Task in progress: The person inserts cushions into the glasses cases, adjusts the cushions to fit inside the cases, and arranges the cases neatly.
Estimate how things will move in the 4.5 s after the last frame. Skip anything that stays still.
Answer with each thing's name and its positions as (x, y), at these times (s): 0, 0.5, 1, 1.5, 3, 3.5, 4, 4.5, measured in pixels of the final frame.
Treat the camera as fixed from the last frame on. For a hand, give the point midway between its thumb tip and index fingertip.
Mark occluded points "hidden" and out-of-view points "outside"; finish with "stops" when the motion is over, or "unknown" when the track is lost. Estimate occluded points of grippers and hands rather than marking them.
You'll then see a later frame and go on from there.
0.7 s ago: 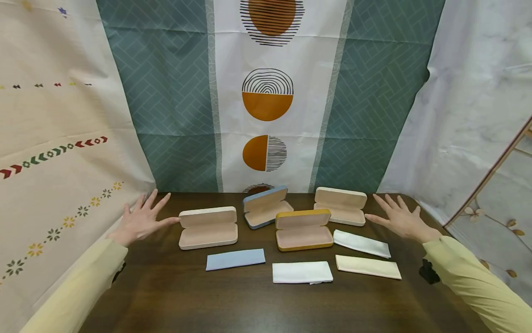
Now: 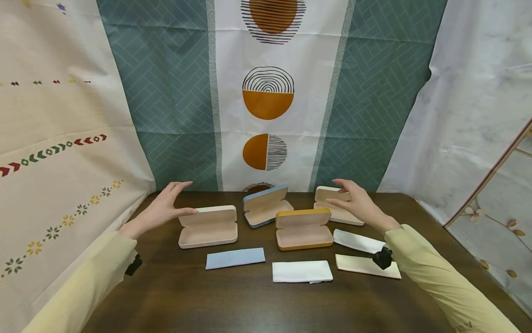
light blue cushion: (235, 258) (235, 258) (235, 258) (235, 258) (231, 251) (227, 237) (219, 228) (214, 230)
left hand: (191, 197) (206, 221) (210, 245) (210, 253) (204, 255) (199, 239) (193, 224) (189, 229)
right hand: (329, 191) (290, 205) (269, 229) (257, 243) (251, 244) (247, 227) (241, 220) (234, 223)

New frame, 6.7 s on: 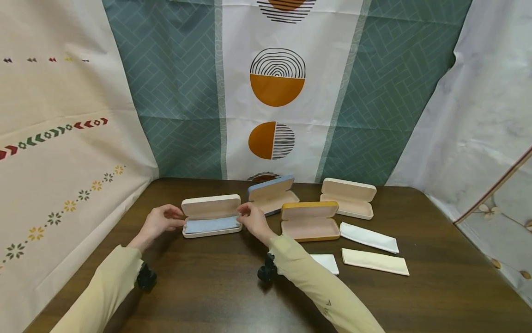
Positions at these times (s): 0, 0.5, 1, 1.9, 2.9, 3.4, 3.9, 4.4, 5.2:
left hand: (180, 218) (182, 204) (185, 204) (188, 209) (186, 205) (187, 208) (187, 209) (187, 211) (186, 217)
right hand: (234, 214) (235, 201) (231, 200) (234, 206) (233, 206) (233, 211) (232, 212) (232, 215) (232, 220)

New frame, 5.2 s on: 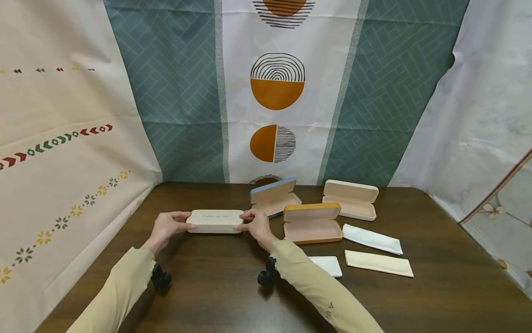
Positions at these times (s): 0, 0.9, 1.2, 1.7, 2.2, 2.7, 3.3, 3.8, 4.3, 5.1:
white glasses case: (214, 221) (208, 215) stops
white cushion: (326, 265) (326, 265) (326, 265) (326, 265) (326, 265) (326, 265) (326, 265) (326, 265) (326, 265) (312, 267)
left hand: (189, 220) (181, 214) (180, 213) (175, 212) (186, 199) (235, 195) (271, 228) (279, 252) (283, 257) (282, 261)
right hand: (234, 222) (224, 218) (224, 217) (224, 214) (232, 204) (255, 198) (300, 214) (323, 247) (328, 260) (329, 262)

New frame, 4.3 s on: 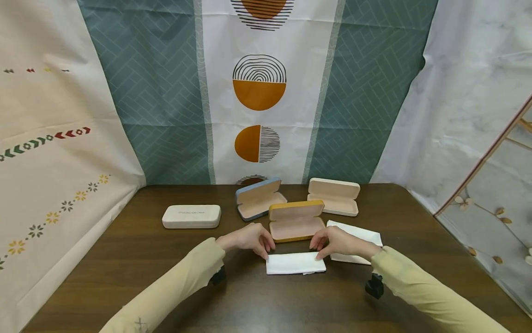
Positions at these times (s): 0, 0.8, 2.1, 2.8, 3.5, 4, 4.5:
white cushion: (296, 264) (294, 263) (298, 226) stops
left hand: (269, 255) (268, 259) (272, 223) (275, 227) (275, 228) (269, 227) (269, 219)
right hand: (312, 256) (313, 257) (319, 220) (313, 222) (314, 224) (314, 225) (324, 209)

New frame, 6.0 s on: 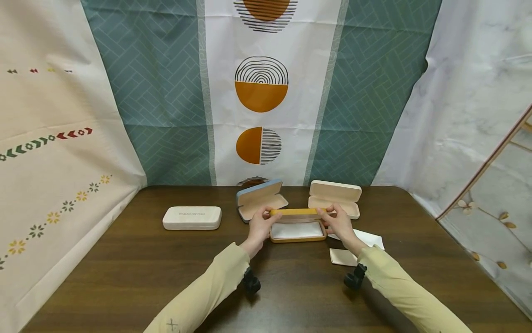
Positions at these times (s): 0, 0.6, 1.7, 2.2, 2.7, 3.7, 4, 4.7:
mustard yellow glasses case: (298, 225) (298, 226) (298, 227) (298, 227) (299, 227) (293, 231) (280, 232) (248, 240)
left hand: (277, 212) (276, 216) (275, 219) (275, 220) (275, 220) (269, 228) (255, 230) (224, 234)
right hand: (320, 212) (318, 212) (318, 219) (318, 221) (318, 221) (312, 227) (299, 229) (270, 232)

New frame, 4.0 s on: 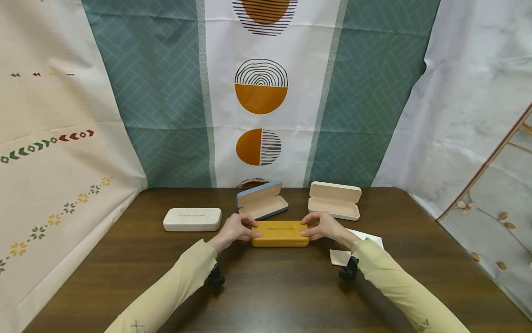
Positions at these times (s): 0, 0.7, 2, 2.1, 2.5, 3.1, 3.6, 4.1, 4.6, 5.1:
mustard yellow glasses case: (280, 233) (246, 241) (182, 248) (178, 248) (174, 248) (173, 249) (181, 250) stops
left hand: (255, 231) (224, 236) (160, 243) (156, 243) (151, 243) (148, 242) (176, 222) (234, 211) (294, 224) (322, 224)
right hand: (299, 230) (269, 233) (208, 244) (204, 245) (199, 244) (203, 237) (249, 217) (291, 211) (336, 215) (362, 228)

